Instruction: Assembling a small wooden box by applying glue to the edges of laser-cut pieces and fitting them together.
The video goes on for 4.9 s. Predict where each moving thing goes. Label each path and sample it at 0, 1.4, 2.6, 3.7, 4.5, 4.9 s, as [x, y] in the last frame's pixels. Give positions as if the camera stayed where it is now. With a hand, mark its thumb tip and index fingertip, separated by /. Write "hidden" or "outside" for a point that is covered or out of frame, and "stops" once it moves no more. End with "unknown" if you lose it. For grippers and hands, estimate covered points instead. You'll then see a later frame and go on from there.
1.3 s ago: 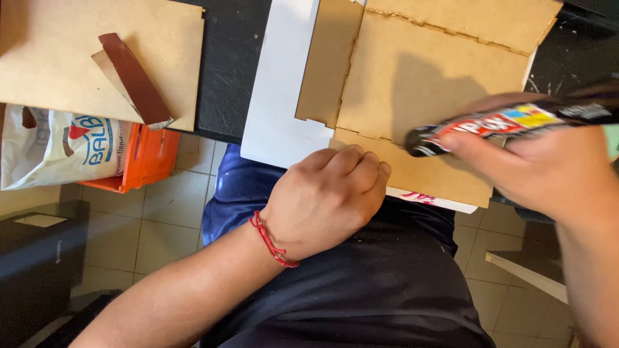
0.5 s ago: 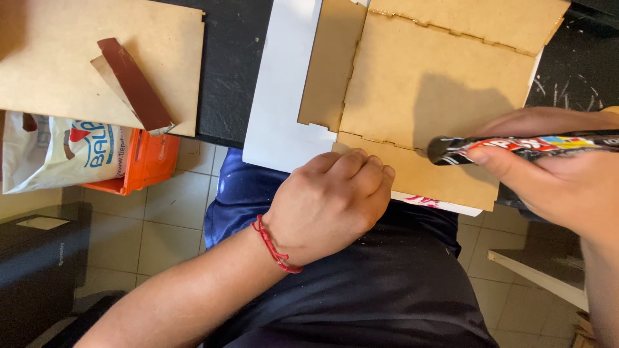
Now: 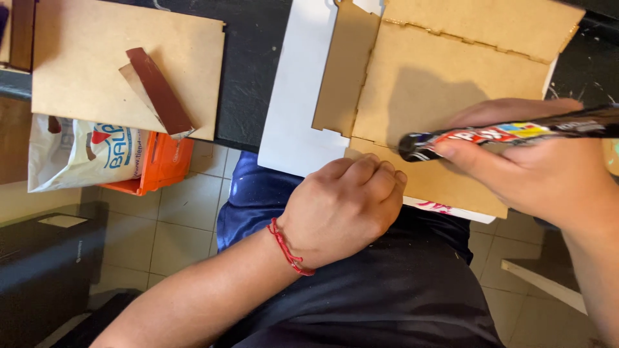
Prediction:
black Unipox glue tube: [513, 132] [462, 112] [466, 113] outside outside outside
laser-cut wooden box assembly: [447, 92] [439, 88] [451, 92] [458, 97] stops
left hand: [393, 182]/[398, 179] [386, 185]/[382, 194] [389, 188]/[404, 175] [392, 188]/[407, 179] stops
right hand: [433, 138]/[436, 136] [393, 129]/[397, 121] [392, 127]/[395, 122] [563, 174]/[565, 165] [577, 193]/[580, 187] [581, 209]/[578, 203]

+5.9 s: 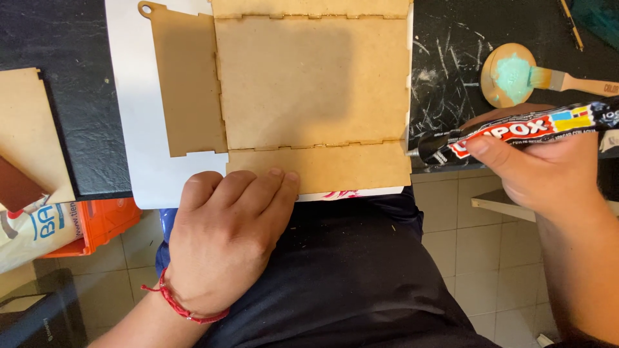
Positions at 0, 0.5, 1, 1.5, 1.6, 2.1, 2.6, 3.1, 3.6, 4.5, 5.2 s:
black Unipox glue tube: [522, 128] [521, 140] [412, 111] [299, 118] [298, 121] [294, 111] [314, 82] [500, 83] outside hidden outside
laser-cut wooden box assembly: [314, 82] [313, 84] [302, 84] [279, 78] [281, 77] [279, 74] [275, 68] [300, 90] [314, 86] [321, 83] [309, 89]
left hand: [279, 195]/[291, 183] [277, 198]/[293, 180] [279, 207]/[286, 176] [276, 202]/[280, 169] [275, 204]/[279, 175] [277, 203]/[278, 177] [279, 200]/[279, 176] [269, 205]/[278, 175] [280, 193]/[290, 176] [282, 191]/[291, 177] [272, 179]/[282, 172]
right hand: [471, 144]/[473, 139] [477, 150]/[474, 140] [405, 121]/[398, 116] [251, 149]/[270, 147] [250, 156]/[266, 149] [247, 145]/[263, 137] [271, 109]/[288, 101] unknown

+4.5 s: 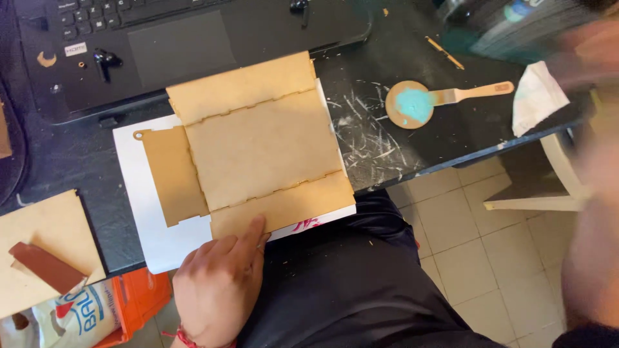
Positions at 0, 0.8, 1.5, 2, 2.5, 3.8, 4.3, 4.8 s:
laser-cut wooden box assembly: [264, 150] [260, 155] [267, 149] [262, 146] [264, 144] [256, 142] [238, 148] [239, 145]
left hand: [255, 235]/[258, 222] [248, 227]/[254, 220] [257, 241]/[268, 222] [247, 235]/[255, 216] [240, 174]/[226, 176] [167, 145]/[173, 147] [152, 182]/[128, 215] [165, 180]/[176, 191]
right hand: [585, 80]/[575, 57] [608, 127]/[606, 123] unknown

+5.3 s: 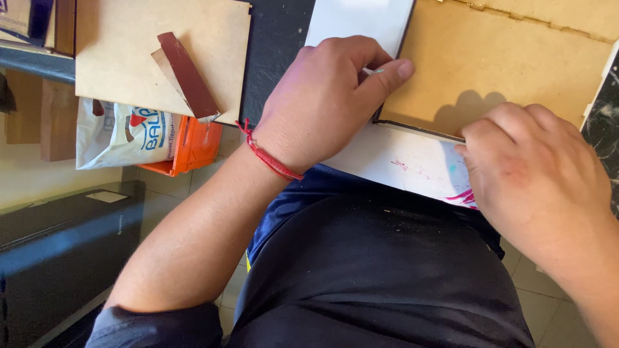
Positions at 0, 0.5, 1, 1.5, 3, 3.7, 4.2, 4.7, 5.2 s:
laser-cut wooden box assembly: [493, 72] [479, 75] [476, 67] [472, 70] [516, 84] [506, 82] [521, 98] [528, 89] [512, 87]
left hand: [407, 67]/[387, 87] [409, 71]/[380, 88] [400, 78]/[367, 98] [353, 140]/[349, 124] [430, 46]/[431, 47] [437, 38]/[446, 34] [428, 45]/[438, 36] [422, 49]/[426, 14] [429, 48]/[435, 18]
right hand: [464, 149]/[486, 153] [462, 151]/[482, 141] [464, 151]/[491, 143] [463, 149]/[489, 143] [472, 95]/[432, 63] [435, 104]/[415, 72] [534, 36]/[512, 28] outside outside

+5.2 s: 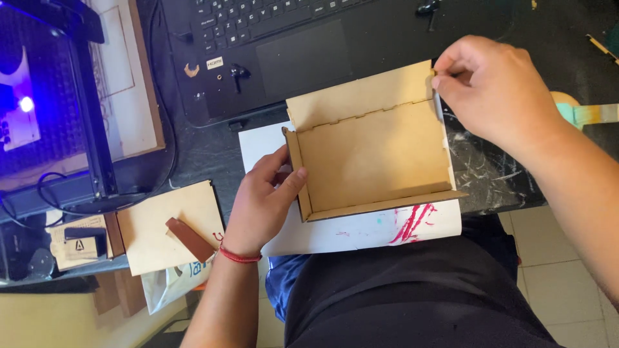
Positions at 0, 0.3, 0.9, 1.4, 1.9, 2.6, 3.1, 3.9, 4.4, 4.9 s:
laser-cut wooden box assembly: [372, 159] [369, 155] [372, 161] [373, 165] [379, 166] [381, 164] [382, 167] [351, 164] [363, 158] [331, 178]
left hand: [301, 172]/[304, 145] [299, 171]/[301, 150] [301, 178]/[302, 150] [303, 174]/[302, 165] [303, 171]/[300, 144] [310, 201]/[300, 153] [324, 229]/[308, 178] [302, 214]/[281, 172] [347, 279]/[271, 199] [327, 266]/[283, 194]
right hand: [439, 80]/[437, 77] [432, 77]/[441, 74] [432, 69]/[437, 72] [340, 125]/[359, 124] [349, 121]/[360, 127] [358, 122]/[362, 128] [346, 124]/[348, 129] [329, 106]/[349, 108] [336, 119]/[322, 98] [298, 133]/[278, 93]

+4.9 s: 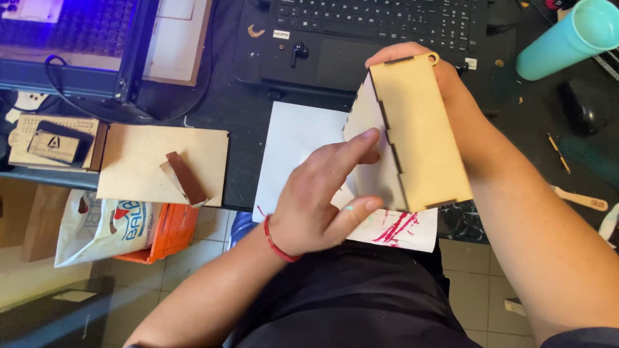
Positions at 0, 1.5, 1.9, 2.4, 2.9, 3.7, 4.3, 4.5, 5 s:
laser-cut wooden box assembly: [401, 140] [417, 130] [414, 143] [386, 151] [395, 149] [375, 144] [401, 139] [428, 123] [449, 211]
left hand: [380, 205]/[370, 134] [418, 162]/[412, 151] [415, 163]/[412, 147] [401, 146]/[377, 36] [412, 146]/[391, 46] [393, 123]/[397, 79] [401, 107]/[397, 41] [398, 73]/[414, 7] [425, 112]/[450, 37]
right hand: [380, 101]/[373, 68] [436, 162]/[427, 146] [432, 159]/[422, 125] [441, 216]/[446, 166] [437, 203]/[447, 169] [434, 204]/[440, 175] [461, 188]/[510, 139] [552, 150]/[595, 89] outside/[610, 99]

